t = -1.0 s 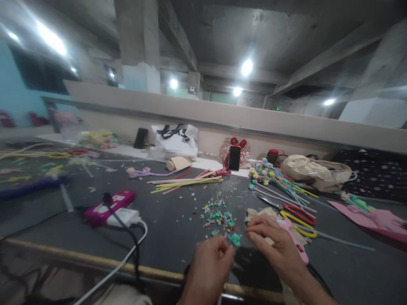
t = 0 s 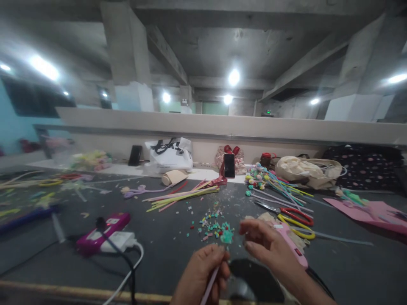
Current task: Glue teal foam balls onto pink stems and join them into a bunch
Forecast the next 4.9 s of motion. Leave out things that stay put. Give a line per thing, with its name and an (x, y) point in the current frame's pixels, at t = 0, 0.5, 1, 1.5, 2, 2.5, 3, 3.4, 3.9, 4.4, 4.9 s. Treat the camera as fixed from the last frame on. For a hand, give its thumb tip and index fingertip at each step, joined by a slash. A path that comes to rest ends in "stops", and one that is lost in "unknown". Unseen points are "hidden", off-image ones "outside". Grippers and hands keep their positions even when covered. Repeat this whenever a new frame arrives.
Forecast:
pink stem with teal foam ball: (222, 251) (223, 248) (226, 252) (225, 251) (226, 252) (225, 256) (236, 252) (225, 251) (231, 254) (226, 252) (226, 253)
left hand: (226, 247)/(229, 261) (226, 246)/(231, 253) (231, 249)/(236, 264) (229, 249)/(235, 262) (228, 247)/(232, 264) (230, 250)/(235, 267) (233, 254)/(231, 255) (231, 253)/(228, 267) (236, 255)/(235, 271) (228, 250)/(231, 262) (232, 250)/(237, 263)
right hand: (245, 249)/(239, 230) (229, 249)/(221, 226) (229, 244)/(220, 238) (232, 235)/(221, 232) (229, 241)/(220, 236) (228, 245)/(221, 242) (240, 240)/(234, 237) (237, 229)/(227, 233) (233, 256)/(223, 251) (237, 227)/(226, 231) (228, 248)/(221, 241)

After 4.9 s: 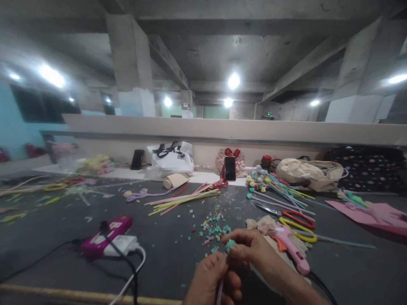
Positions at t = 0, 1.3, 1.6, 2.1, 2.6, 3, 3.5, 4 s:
left hand: (233, 254)/(238, 267) (231, 252)/(230, 265) (232, 255)/(229, 264) (235, 257)/(232, 270) stops
right hand: (229, 251)/(223, 244) (229, 237)/(222, 242) (241, 229)/(230, 235) (240, 252)/(233, 246) (239, 251)/(235, 250) (245, 231)/(231, 231) (233, 248)/(227, 243) (235, 246)/(229, 245)

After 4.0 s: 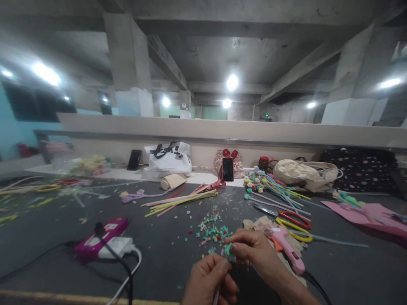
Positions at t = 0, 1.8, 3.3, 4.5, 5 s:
pink stem with teal foam ball: (226, 258) (251, 278) (208, 249) (223, 255) (217, 251)
right hand: (231, 247)/(225, 246) (250, 276)/(244, 272) (210, 271)/(210, 274) unknown

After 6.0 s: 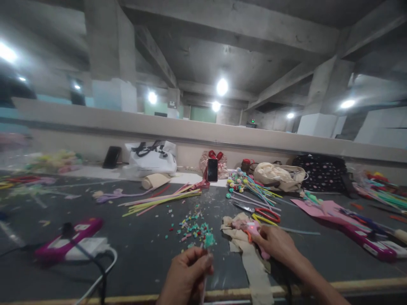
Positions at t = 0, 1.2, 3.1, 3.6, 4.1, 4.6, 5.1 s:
pink stem with teal foam ball: (209, 249) (240, 239) (199, 253) (199, 253) (183, 252) stops
pink hot glue gun: (255, 232) (289, 202) hidden hidden (244, 226) (237, 235) (232, 238)
left hand: (214, 255)/(209, 265) (249, 230)/(243, 239) (203, 248)/(203, 264) (201, 248)/(201, 266) (187, 239)/(189, 256) stops
right hand: (256, 232)/(264, 243) (282, 208)/(280, 210) unknown

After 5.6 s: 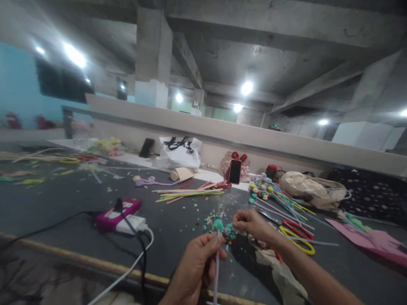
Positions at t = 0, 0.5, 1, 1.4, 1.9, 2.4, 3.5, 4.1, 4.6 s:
pink stem with teal foam ball: (218, 247) (219, 247) (220, 246) (219, 247) (223, 251) (221, 252) (228, 260) stops
left hand: (222, 235)/(223, 256) (222, 233)/(224, 253) (227, 235)/(226, 249) (225, 234)/(225, 253) (232, 247)/(227, 263) (227, 242)/(226, 268) (236, 264)/(234, 277) (232, 275)/(228, 285) (232, 278)/(230, 290)
right hand: (236, 226)/(235, 229) (237, 234)/(236, 235) (230, 246)/(229, 246) (226, 239)/(227, 247) (231, 254)/(232, 256) (233, 241)/(230, 250) (242, 247)/(242, 250) (240, 252)/(239, 258) (238, 254)/(239, 260)

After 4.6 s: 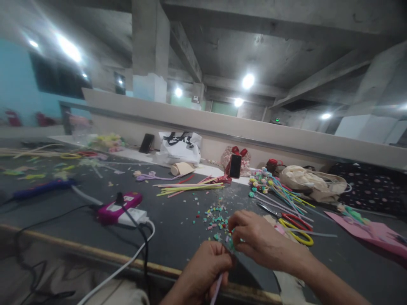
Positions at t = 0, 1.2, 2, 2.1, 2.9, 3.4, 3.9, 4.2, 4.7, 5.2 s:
pink stem with teal foam ball: (228, 252) (221, 241) (212, 237) (211, 237) (216, 239) (216, 239) (232, 248) (229, 248) (228, 249) (232, 253)
left hand: (231, 267)/(229, 278) (224, 234)/(226, 241) (217, 227)/(214, 236) (216, 228)/(214, 236) (221, 228)/(220, 243) (220, 225)/(221, 241) (236, 243)/(237, 261) (234, 242)/(234, 259) (235, 241)/(234, 262) (238, 252)/(235, 272)
right hand: (238, 244)/(238, 250) (220, 261)/(213, 270) (235, 222)/(229, 223) (231, 224)/(227, 224) (236, 220)/(231, 218) (232, 218)/(234, 224) (240, 252)/(238, 250) (236, 249)/(236, 246) (235, 249)/(236, 251) (238, 258)/(239, 264)

